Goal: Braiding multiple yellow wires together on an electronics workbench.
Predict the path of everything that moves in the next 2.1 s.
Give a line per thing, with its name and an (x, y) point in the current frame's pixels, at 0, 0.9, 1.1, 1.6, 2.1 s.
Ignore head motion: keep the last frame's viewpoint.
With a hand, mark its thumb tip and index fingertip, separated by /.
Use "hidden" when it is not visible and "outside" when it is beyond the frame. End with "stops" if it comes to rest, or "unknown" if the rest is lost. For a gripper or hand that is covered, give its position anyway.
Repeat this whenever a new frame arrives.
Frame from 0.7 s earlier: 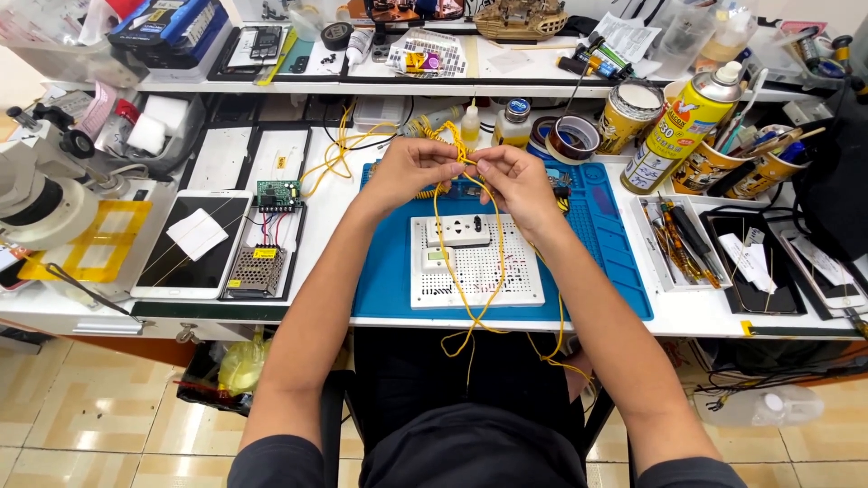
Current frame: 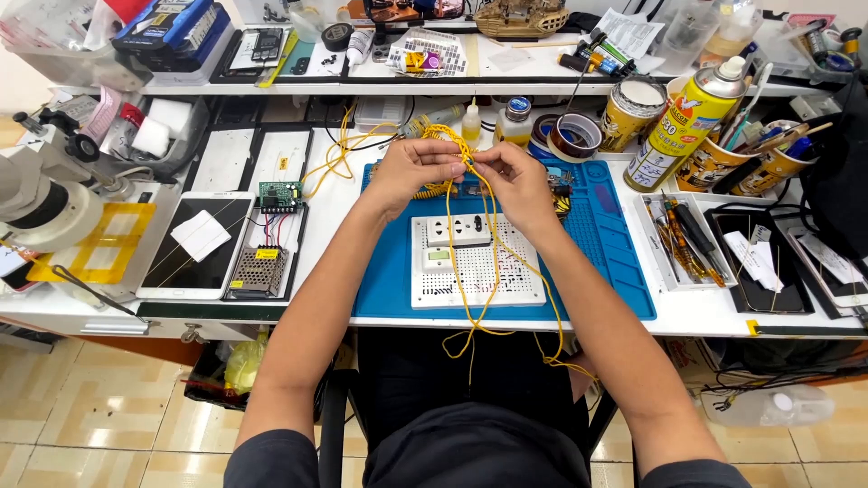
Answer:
bundle of yellow wires: (467, 163) (470, 160) (471, 159) (473, 166) (485, 165)
left hand: (461, 172)/(462, 148) (465, 161)/(465, 135) (466, 161)/(465, 133) (473, 187)/(472, 134) (466, 208)/(469, 163)
right hand: (475, 163)/(471, 155) (477, 168)/(477, 135) (473, 170)/(472, 146) (473, 168)/(466, 154) (484, 156)/(483, 166)

